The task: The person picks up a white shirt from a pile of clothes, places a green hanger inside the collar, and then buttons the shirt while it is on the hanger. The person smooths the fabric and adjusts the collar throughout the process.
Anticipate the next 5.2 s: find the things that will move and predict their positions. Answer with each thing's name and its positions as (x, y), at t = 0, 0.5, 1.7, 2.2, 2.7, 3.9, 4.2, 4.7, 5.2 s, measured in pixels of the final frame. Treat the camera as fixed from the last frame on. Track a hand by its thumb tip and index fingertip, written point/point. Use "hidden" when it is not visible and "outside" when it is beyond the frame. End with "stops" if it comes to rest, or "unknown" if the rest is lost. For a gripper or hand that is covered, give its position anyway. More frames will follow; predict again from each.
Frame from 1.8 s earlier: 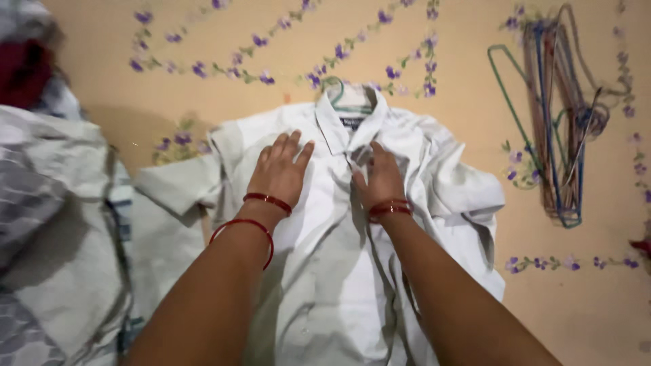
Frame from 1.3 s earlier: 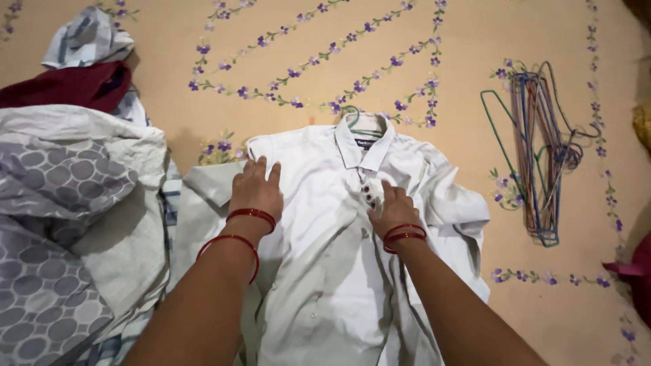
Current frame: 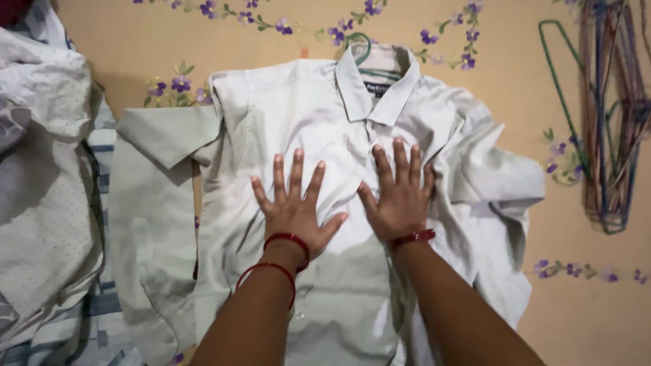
white button-up shirt: (341, 219) (337, 219) (338, 192) (336, 206) (342, 204) (336, 214) stops
left hand: (344, 217)/(320, 162) (338, 216)/(319, 166) (338, 198)/(319, 152) (337, 163)/(322, 118) (340, 168)/(332, 126) (331, 138)/(332, 131) (330, 144)/(331, 137) (343, 157)/(339, 147) (347, 156)/(344, 153)
right hand: (361, 185)/(377, 147) (361, 187)/(376, 148) (362, 169)/(388, 133) (364, 136)/(389, 105) (368, 139)/(396, 113) (386, 143)/(398, 141) (371, 153)/(379, 145) (371, 163)/(383, 159) (378, 168)/(378, 154)

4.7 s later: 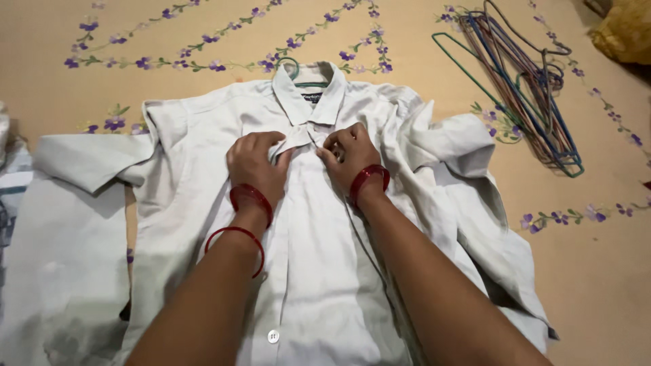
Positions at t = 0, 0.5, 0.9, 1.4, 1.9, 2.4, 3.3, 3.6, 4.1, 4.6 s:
white button-up shirt: (305, 213) (303, 209) (304, 205) (310, 201) (310, 204) (310, 200) (312, 204) (310, 203) (314, 208) (310, 208)
left hand: (289, 151)/(281, 139) (291, 143)/(286, 139) (290, 150)/(288, 144) (296, 169)/(301, 159) (316, 172)/(316, 168) (312, 178)/(314, 168) (318, 171)/(310, 162) (325, 176)/(314, 156) (311, 174)/(312, 171) (321, 199)/(322, 191)
right hand: (318, 151)/(328, 146) (324, 152)/(321, 141) (320, 149)/(321, 146) (334, 160)/(340, 143) (338, 146)/(334, 144) (339, 143)/(347, 145) (338, 160)/(335, 156) (331, 156)/(333, 150) (331, 162)/(334, 163) (346, 180)/(351, 173)

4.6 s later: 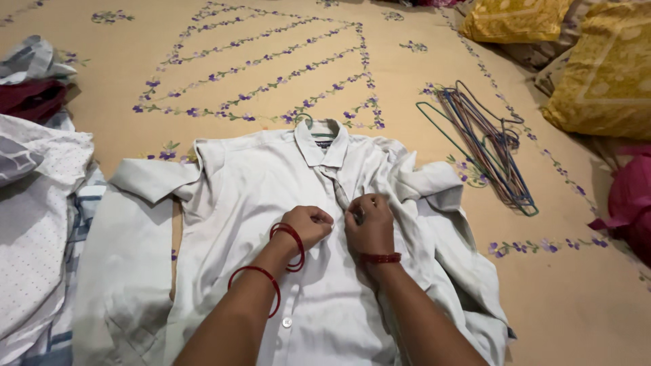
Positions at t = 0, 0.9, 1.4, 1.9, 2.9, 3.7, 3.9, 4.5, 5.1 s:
left hand: (330, 229)/(330, 224) (332, 237)/(326, 230) (332, 238)/(327, 230) (333, 238)/(326, 231) (324, 199)/(323, 197) (326, 198)/(324, 198) (330, 209)/(329, 208) (324, 232)/(324, 226) (326, 230)/(322, 223)
right hand: (350, 215)/(354, 209) (342, 215)/(343, 211) (347, 224)/(344, 219) (350, 229)/(347, 220) (337, 202)/(346, 194) (337, 199)/(341, 193) (338, 201)/(338, 197) (349, 229)/(348, 219) (352, 223)/(357, 223)

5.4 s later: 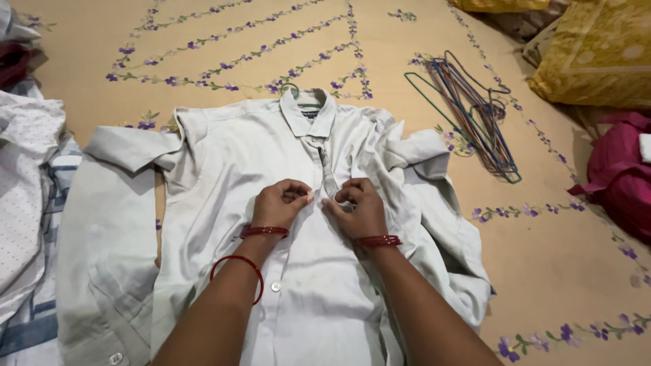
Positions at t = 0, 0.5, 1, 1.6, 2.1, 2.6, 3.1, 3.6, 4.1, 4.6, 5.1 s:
left hand: (310, 198)/(307, 191) (313, 201)/(309, 192) (316, 201)/(312, 194) (316, 203)/(313, 196) (318, 204)/(316, 197) (320, 208)/(312, 203) (319, 205)/(319, 195) (321, 210)/(312, 205) (324, 209)/(315, 201) (321, 207)/(317, 201) (319, 207)/(319, 201)
right hand: (329, 202)/(340, 199) (326, 189)/(331, 190) (326, 193)/(329, 194) (324, 197)/(330, 198) (325, 197)/(328, 199) (326, 197)/(330, 200) (325, 206)/(328, 205) (324, 211)/(327, 207) (325, 210)/(327, 203) stops

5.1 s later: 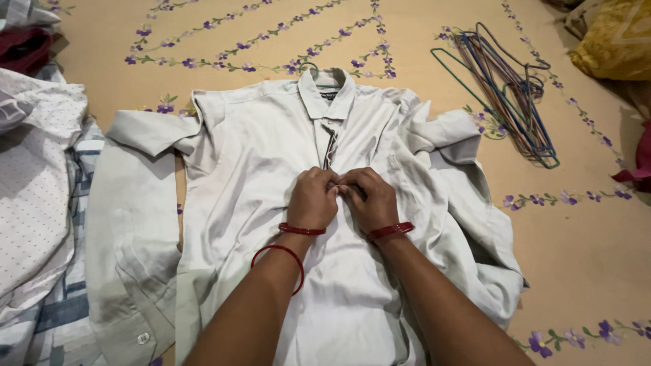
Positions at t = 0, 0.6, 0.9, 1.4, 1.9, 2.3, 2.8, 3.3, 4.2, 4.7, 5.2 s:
white button-up shirt: (323, 203) (323, 205) (319, 203) (320, 202) (320, 199) (320, 198) (318, 200) (315, 192) (334, 179) (335, 173) (336, 179)
green hanger: (318, 80) (318, 80) (318, 80) (318, 80) (318, 80) (318, 80) (319, 81) (317, 69) (327, 59) stops
left hand: (336, 189)/(336, 182) (331, 187)/(336, 181) (321, 179)/(326, 166) (248, 149)/(230, 122) (253, 146)/(224, 116) (260, 134)/(221, 105) (256, 127)/(246, 119) (232, 71)/(235, 81) (323, 147)/(304, 118) (329, 165)/(328, 142) (343, 173)/(333, 165)
right hand: (341, 188)/(344, 182) (343, 192)/(342, 183) (342, 185)/(342, 181) (370, 158)/(383, 129) (368, 151)/(387, 112) (363, 139)/(390, 115) (370, 132)/(393, 114) (388, 87)/(393, 86) (328, 146)/(340, 122) (332, 158)/(343, 134) (347, 166)/(351, 163)

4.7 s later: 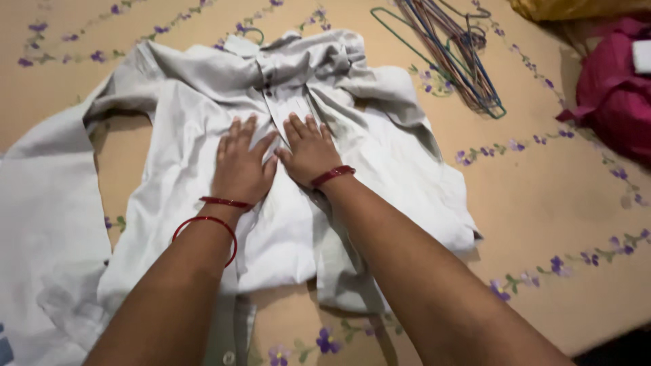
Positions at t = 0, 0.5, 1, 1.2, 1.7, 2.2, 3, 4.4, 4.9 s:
white button-up shirt: (285, 168) (285, 175) (288, 175) (286, 177) (287, 176) (283, 179) (285, 182) stops
left hand: (275, 160)/(270, 135) (292, 168)/(280, 160) (283, 171)/(280, 164) (291, 177)/(283, 163) (276, 171)/(285, 166) (271, 174)/(252, 159) (294, 173)/(291, 173) (276, 181)/(274, 166) (289, 198)/(280, 188)
right hand: (279, 151)/(288, 123) (296, 159)/(299, 155) (304, 155)/(311, 154) (306, 156)/(313, 157) (322, 143)/(326, 146) (318, 143)/(327, 149) (317, 155)/(319, 156) (311, 168)/(312, 166) (312, 182)/(310, 179)

